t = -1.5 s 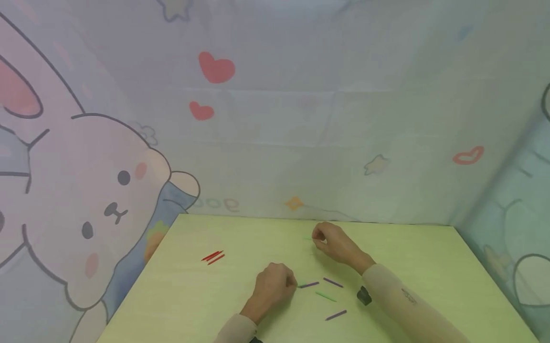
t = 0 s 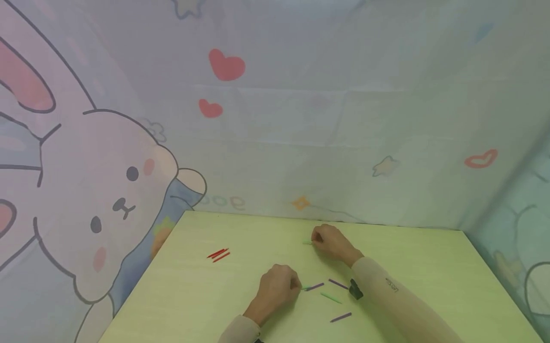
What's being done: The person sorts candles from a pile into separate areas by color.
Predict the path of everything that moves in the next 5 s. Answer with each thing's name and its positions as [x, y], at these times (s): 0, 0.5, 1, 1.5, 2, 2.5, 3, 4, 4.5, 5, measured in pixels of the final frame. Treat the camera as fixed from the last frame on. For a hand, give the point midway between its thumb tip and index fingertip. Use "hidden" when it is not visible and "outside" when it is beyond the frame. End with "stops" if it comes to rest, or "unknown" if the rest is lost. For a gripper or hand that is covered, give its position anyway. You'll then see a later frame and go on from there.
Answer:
green candle: [306, 288] [305, 288] [306, 288] [306, 288] [306, 289] [306, 288] [306, 288] [302, 276] [306, 256] [310, 251]
left hand: [292, 281] [292, 281] [291, 281] [294, 280] [294, 281] [294, 281] [294, 281] [291, 268] [299, 251] [303, 246]
right hand: [311, 238] [310, 239] [310, 239] [317, 238] [330, 275] [332, 289] [334, 292] stops

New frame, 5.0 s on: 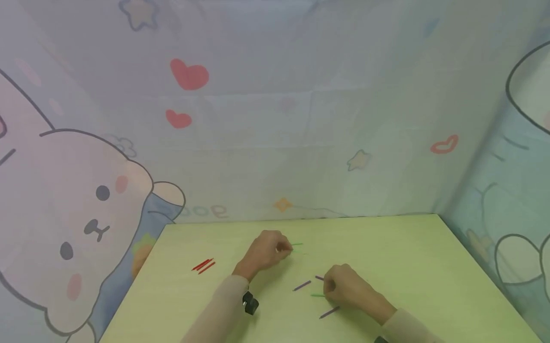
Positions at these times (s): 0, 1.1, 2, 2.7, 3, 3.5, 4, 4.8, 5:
left hand: [287, 246] [290, 240] [291, 238] [290, 238] [290, 238] [290, 238] [293, 233] [289, 244] [291, 257]

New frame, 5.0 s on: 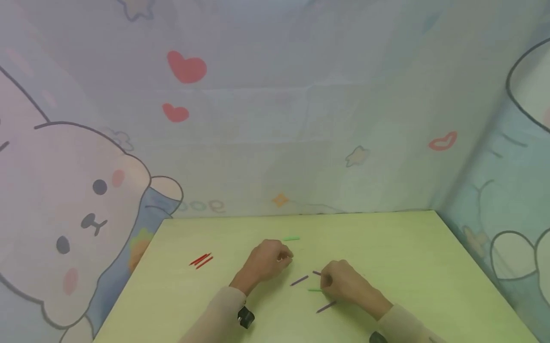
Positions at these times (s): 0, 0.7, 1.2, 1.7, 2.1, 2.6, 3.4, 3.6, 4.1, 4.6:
green candle: [315, 291] [315, 290] [315, 290] [315, 290] [314, 280] [313, 261] [299, 246] [296, 246] [292, 244] [290, 243]
left hand: [289, 253] [292, 276] stops
right hand: [321, 283] [321, 283] [322, 284] [320, 284] [319, 271] [317, 257] [305, 242] [301, 241] [297, 240] [297, 238]

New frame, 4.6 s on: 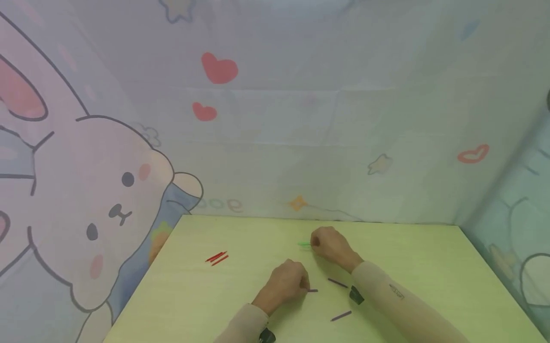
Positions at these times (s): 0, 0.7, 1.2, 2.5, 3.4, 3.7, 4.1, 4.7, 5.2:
purple candle: [312, 291] [312, 290] [312, 290] [312, 290] [312, 289] [311, 286] [314, 267] [324, 257] [333, 250]
left hand: [302, 282] [302, 282] [302, 282] [303, 282] [302, 282] [302, 277] [305, 260] [317, 251] [324, 244]
right hand: [313, 242] [313, 242] [313, 241] [334, 272] [341, 281] stops

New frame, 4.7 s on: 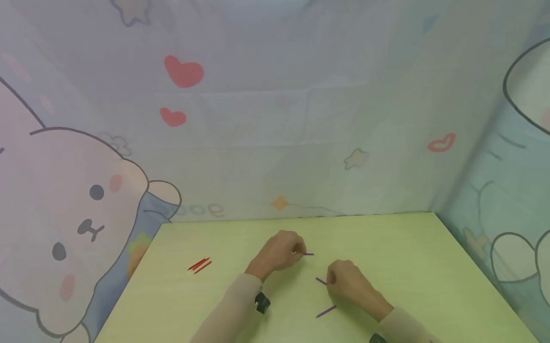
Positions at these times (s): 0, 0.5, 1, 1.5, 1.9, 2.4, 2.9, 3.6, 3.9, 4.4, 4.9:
purple candle: [308, 254] [315, 247] [323, 246] [334, 245] [341, 248] [347, 252] [350, 255] stops
left hand: [300, 249] [307, 242] [315, 240] [325, 240] [332, 241] [338, 245] [341, 247] [341, 246] [338, 244] [316, 233] [306, 261]

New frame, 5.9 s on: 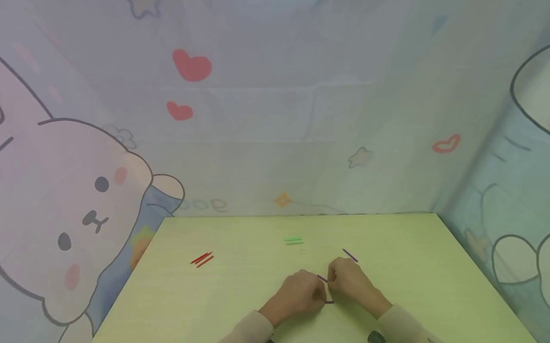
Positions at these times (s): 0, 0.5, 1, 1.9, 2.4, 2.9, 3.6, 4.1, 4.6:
purple candle: [323, 279] [323, 278] [328, 266] [343, 248] [349, 241] [354, 240] [353, 246] stops
right hand: [328, 275] [327, 276] [330, 266] [343, 250] [349, 246] [354, 243] [353, 249] [350, 251] [349, 250]

